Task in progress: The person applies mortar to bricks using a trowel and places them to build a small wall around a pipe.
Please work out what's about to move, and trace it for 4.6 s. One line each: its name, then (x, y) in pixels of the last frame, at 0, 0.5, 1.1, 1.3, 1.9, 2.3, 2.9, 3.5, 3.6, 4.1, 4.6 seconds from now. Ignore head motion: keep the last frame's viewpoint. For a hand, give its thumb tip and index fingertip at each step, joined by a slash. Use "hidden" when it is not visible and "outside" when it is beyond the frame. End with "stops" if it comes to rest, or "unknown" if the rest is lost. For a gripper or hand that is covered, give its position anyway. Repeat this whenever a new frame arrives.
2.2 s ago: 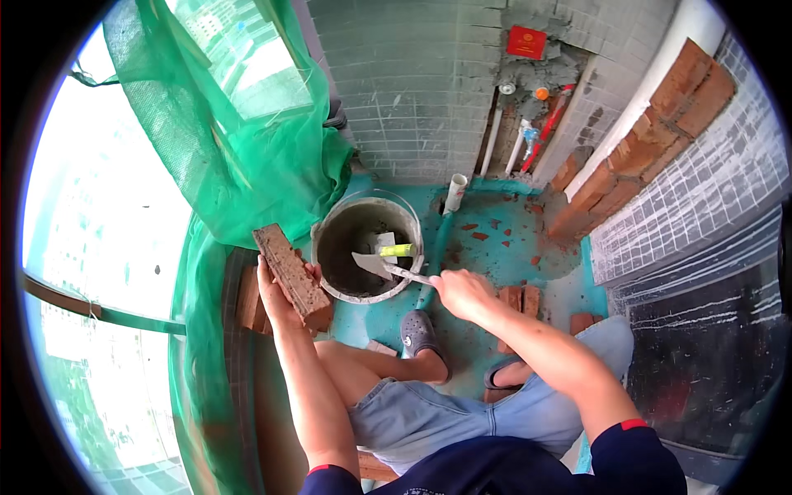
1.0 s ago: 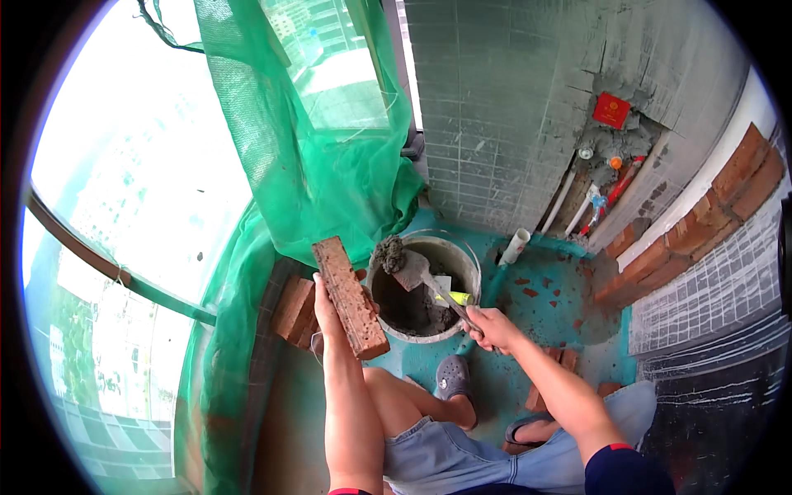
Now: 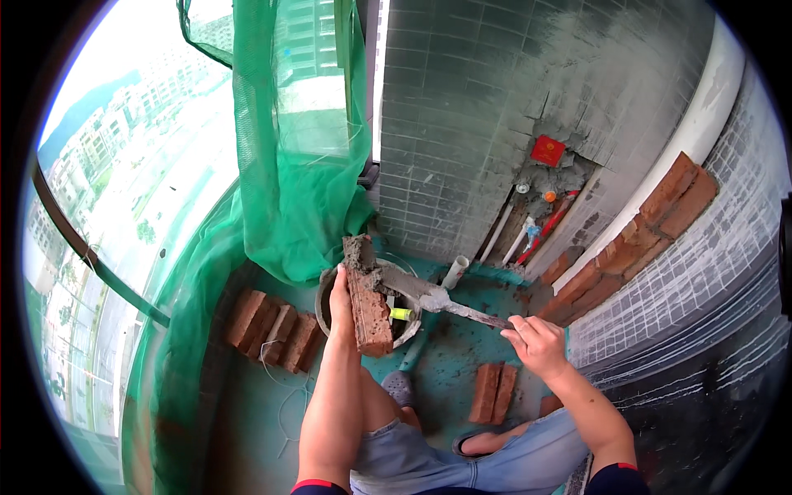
metal brick trowel: (443, 303) (415, 301) (447, 264) (443, 262) (457, 312) (464, 326) (446, 329) (433, 305) (438, 310) (431, 281) (470, 309)
narrow red brick with mortar: (368, 297) (387, 289) (373, 289) (391, 296) (388, 285) (379, 286) (381, 285) (390, 289) (385, 291) (398, 296) (389, 291)
left hand: (336, 263)/(363, 264) (353, 258)/(380, 259) (344, 256)/(371, 262) (365, 259)/(390, 266) (357, 254)/(383, 255) (351, 262)/(371, 257) (354, 257)/(376, 254) (362, 256)/(387, 258) (359, 259)/(384, 261) (381, 263)/(406, 272) (366, 254)/(390, 262)
right hand: (505, 334)/(515, 320) (471, 361)/(464, 345) (507, 304)/(510, 291) (508, 286)/(512, 271) (531, 341)/(534, 325) (534, 354)/(536, 337) (507, 358)/(509, 343) (483, 355)/(487, 337) (487, 355)/(492, 337) (470, 341)/(475, 323) (533, 340)/(536, 319)

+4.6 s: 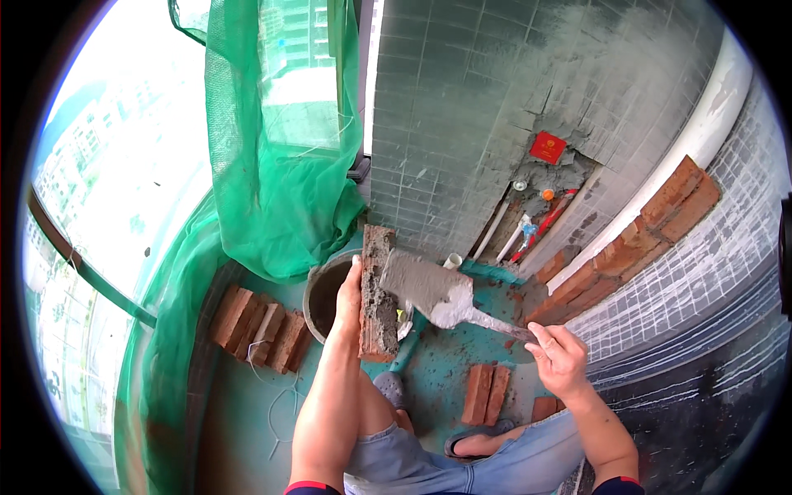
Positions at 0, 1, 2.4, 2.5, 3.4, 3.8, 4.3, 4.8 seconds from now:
metal brick trowel: (465, 313) (453, 344) (583, 319) (597, 313) (589, 318) (568, 331) (545, 353) (555, 353)
narrow red brick with mortar: (379, 293) (376, 297) (534, 316) (551, 321) (563, 315) (569, 284) (582, 221) (585, 227)
left hand: (355, 254)/(380, 262) (356, 258)/(387, 263) (526, 311)/(524, 284) (548, 320)/(544, 292) (578, 333)/(570, 311) (566, 299)/(563, 277) (584, 230)/(577, 219) (587, 234)/(578, 221)
right hand: (530, 346)/(535, 326) (506, 388)/(510, 370) (555, 382)/(549, 366) (564, 374)/(560, 359) (575, 359)/(561, 347) (558, 350)/(543, 355) (537, 380)/(518, 389) (550, 380)/(538, 394)

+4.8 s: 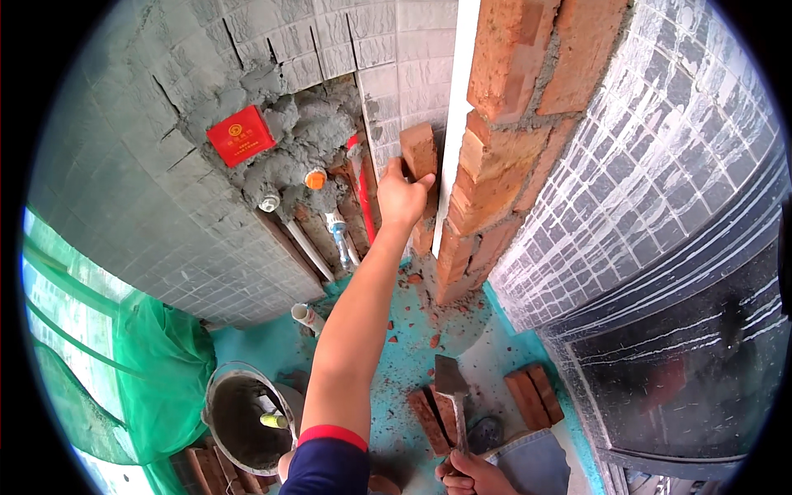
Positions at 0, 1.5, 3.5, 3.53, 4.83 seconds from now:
metal brick trowel: (457, 401) (393, 305) (444, 292) (444, 289) (444, 226)
left hand: (429, 176)/(406, 167) (430, 155)/(418, 137) (430, 183)/(409, 181) (430, 183)/(411, 182) (425, 187)/(421, 184)
right hand: (461, 449)/(449, 475) (432, 375)/(438, 365) (464, 383)/(454, 384) (464, 381)/(452, 379) (459, 330)/(444, 323)

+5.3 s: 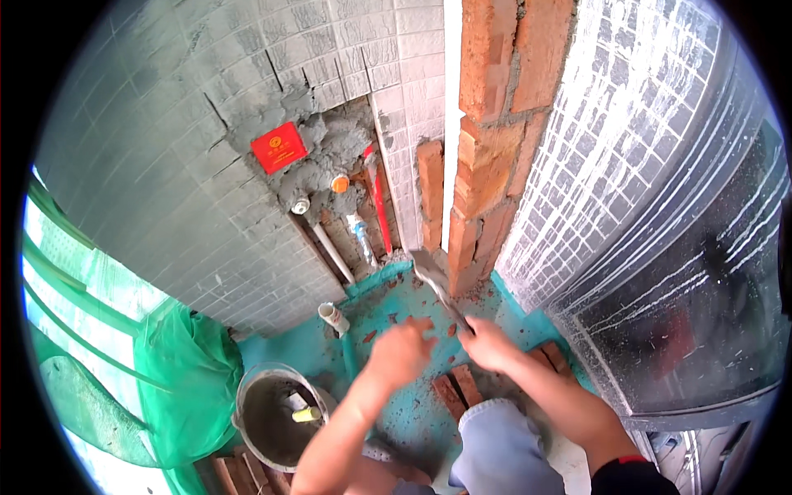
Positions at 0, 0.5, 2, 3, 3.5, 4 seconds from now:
metal brick trowel: (438, 287) (431, 251) (429, 127) (485, 388) (522, 367) (495, 373)
left hand: (431, 338)/(427, 328) (454, 395)/(448, 378) (447, 389)/(436, 366) (342, 362)/(338, 366) outside outside
right hand: (461, 331)/(466, 334) (445, 274)/(451, 279) (463, 236)/(455, 243) (487, 394)/(501, 402) (530, 361)/(544, 370) (496, 367)/(510, 373)

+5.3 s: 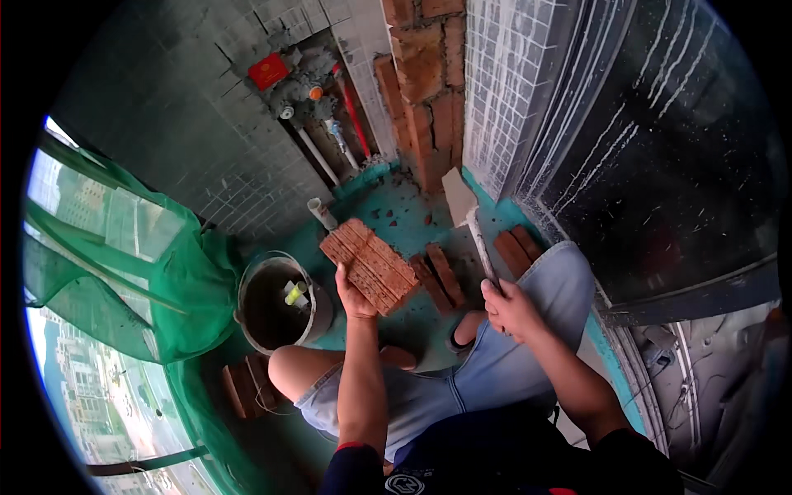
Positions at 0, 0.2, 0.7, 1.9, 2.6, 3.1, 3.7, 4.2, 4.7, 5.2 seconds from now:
metal brick trowel: (473, 223) (488, 256) (450, 254) (494, 257) (494, 257) (476, 262) (464, 273) (449, 241) (439, 242) (438, 251)
grooved red brick: (370, 265) (440, 278) (438, 273) (430, 278) (407, 273) (404, 282) (375, 229) (363, 46) (394, 25) (394, 23)
left hand: (340, 262)/(365, 238) (416, 266)/(438, 258) (409, 255)/(439, 250) (428, 266)/(433, 260) (393, 261)/(407, 256) (379, 262)/(393, 257) (379, 220)/(365, 214) (368, 41)/(350, 45) (398, 22)/(381, 26) (395, 19)/(373, 22)
right hand: (490, 280)/(497, 297) (504, 300)/(505, 323) (470, 297)/(477, 311) (500, 298)/(499, 319) (495, 295)/(494, 315) (476, 298)/(480, 320) (467, 305)/(473, 323) (465, 293)/(478, 310) (452, 286)/(470, 307) (452, 295)/(469, 310)

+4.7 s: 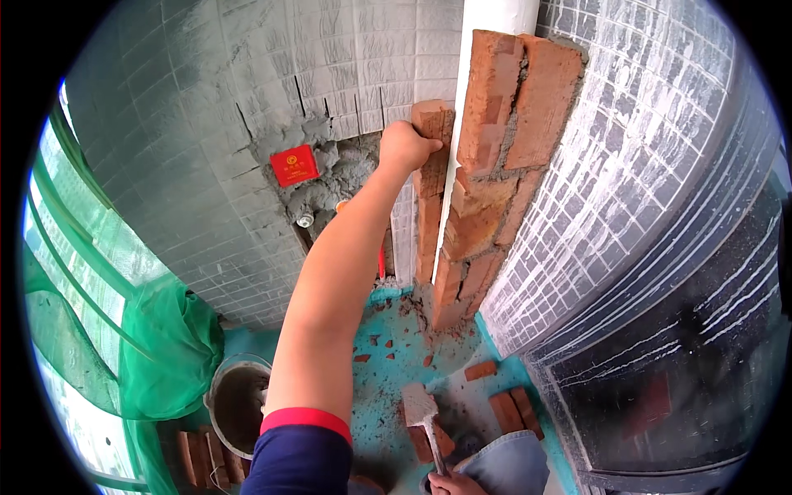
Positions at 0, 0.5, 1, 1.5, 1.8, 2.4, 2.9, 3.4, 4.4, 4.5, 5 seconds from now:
metal brick trowel: (428, 424) (425, 429) (426, 435) (421, 434) (426, 433) (440, 431) (401, 431) (378, 426) (427, 437) (424, 442) (393, 444)
grooved red brick: (432, 146) (433, 142) (430, 141) (436, 140) (433, 142) (375, 237) (364, 411) (359, 408) (349, 426) (364, 428) (381, 415)
left hand: (439, 146)/(417, 144) (435, 139)/(409, 134) (432, 154)/(412, 147) (438, 155)/(420, 141) (435, 150)/(410, 139) (396, 254)/(377, 224) (381, 421)/(370, 408) (371, 415)/(355, 399) (334, 411)/(357, 400) (342, 406)/(362, 395) (356, 398)/(374, 401)
right hand: (433, 471)/(448, 493) (431, 475)/(446, 493) (428, 482)/(443, 494) (427, 485)/outside (432, 485)/outside (444, 475)/outside outside outside outside outside outside

